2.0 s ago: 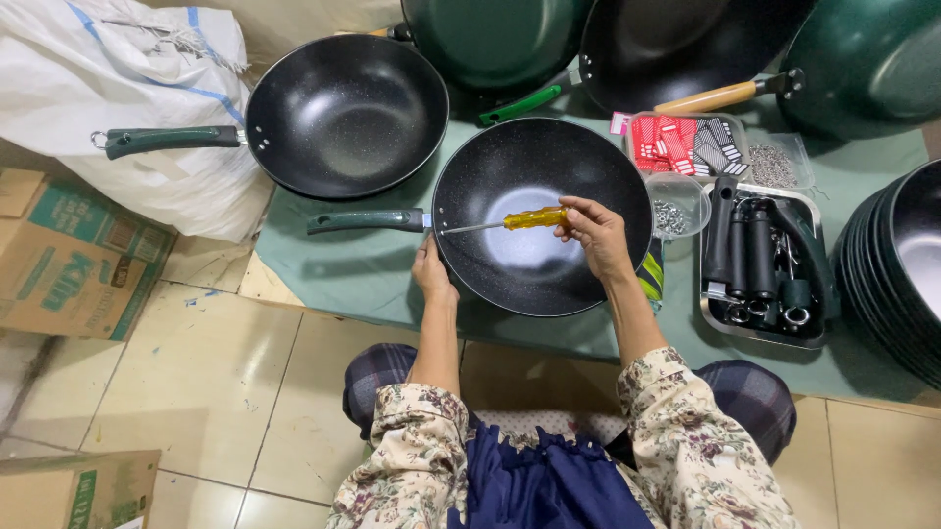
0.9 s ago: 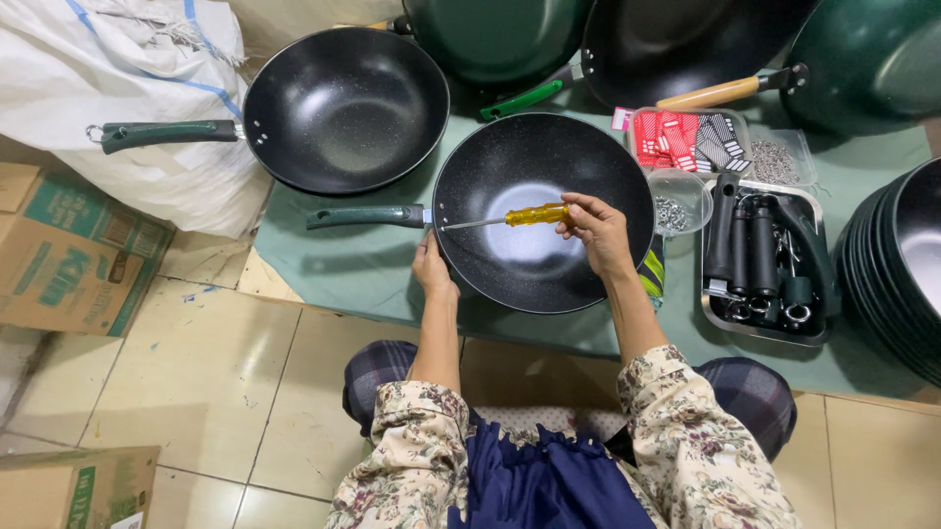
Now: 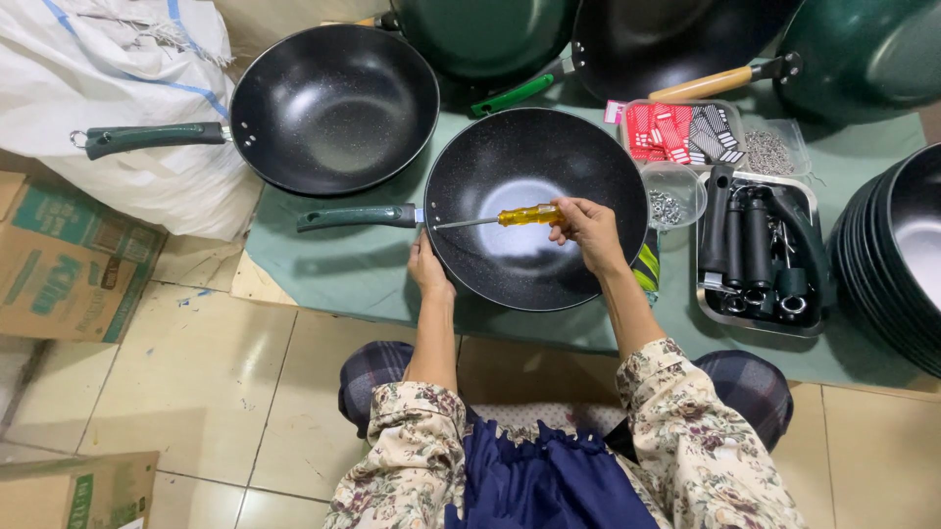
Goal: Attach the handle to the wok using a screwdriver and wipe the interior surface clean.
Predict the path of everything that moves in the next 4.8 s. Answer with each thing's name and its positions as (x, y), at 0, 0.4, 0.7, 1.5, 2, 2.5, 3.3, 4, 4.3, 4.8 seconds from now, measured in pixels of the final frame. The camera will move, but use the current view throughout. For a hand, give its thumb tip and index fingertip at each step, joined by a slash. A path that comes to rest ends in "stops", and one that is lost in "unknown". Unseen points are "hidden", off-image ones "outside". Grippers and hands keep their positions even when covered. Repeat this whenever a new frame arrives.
right hand: (561, 200)/(552, 201) (562, 203)/(553, 201) (562, 204)/(563, 192) (559, 204)/(559, 195) (561, 211)/(559, 193) (559, 201)/(560, 211) (555, 223)/(554, 214) stops

